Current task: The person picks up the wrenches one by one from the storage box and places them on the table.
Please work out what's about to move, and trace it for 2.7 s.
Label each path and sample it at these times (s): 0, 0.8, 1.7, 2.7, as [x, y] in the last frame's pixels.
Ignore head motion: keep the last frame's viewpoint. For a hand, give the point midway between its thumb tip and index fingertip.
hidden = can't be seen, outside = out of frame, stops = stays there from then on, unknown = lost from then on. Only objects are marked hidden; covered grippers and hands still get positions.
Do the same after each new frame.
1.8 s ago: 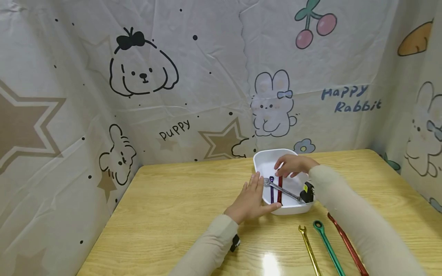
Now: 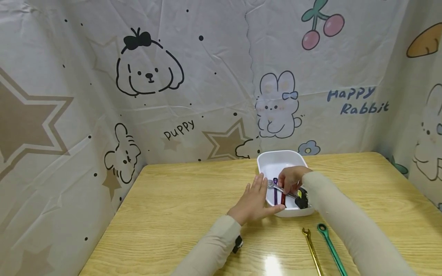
silver open-end wrench: [287, 192] [288, 192] [289, 179] [320, 180]
right hand: [281, 190] [282, 190] [282, 176] [311, 175]

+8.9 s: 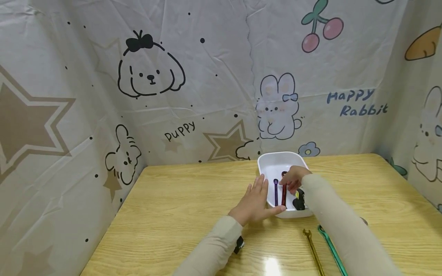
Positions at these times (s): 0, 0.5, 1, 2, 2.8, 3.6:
red ratchet wrench: [284, 192] [284, 191] [287, 191] [288, 188] [288, 181] [307, 174]
right hand: [281, 184] [281, 188] [282, 189] [282, 186] [281, 175] [298, 167]

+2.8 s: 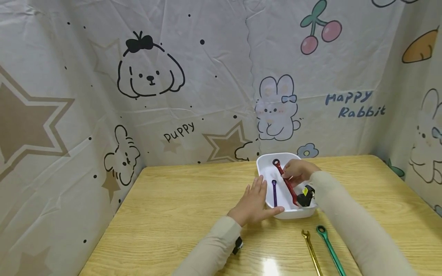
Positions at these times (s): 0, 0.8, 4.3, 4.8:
red ratchet wrench: [287, 182] [306, 175] hidden hidden
right hand: [280, 176] [297, 168] unknown

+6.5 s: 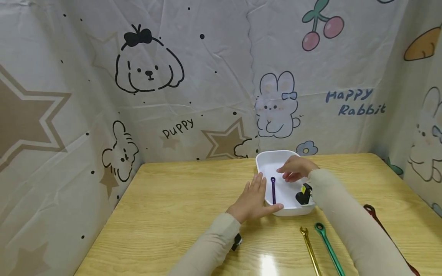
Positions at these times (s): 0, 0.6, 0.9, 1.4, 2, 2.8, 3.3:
small purple wrench: [274, 192] [274, 192] [274, 192] [273, 192] [277, 189] [278, 185] [294, 175]
right hand: [277, 172] [271, 185] [270, 186] [270, 189] [273, 187] [273, 180] [287, 171]

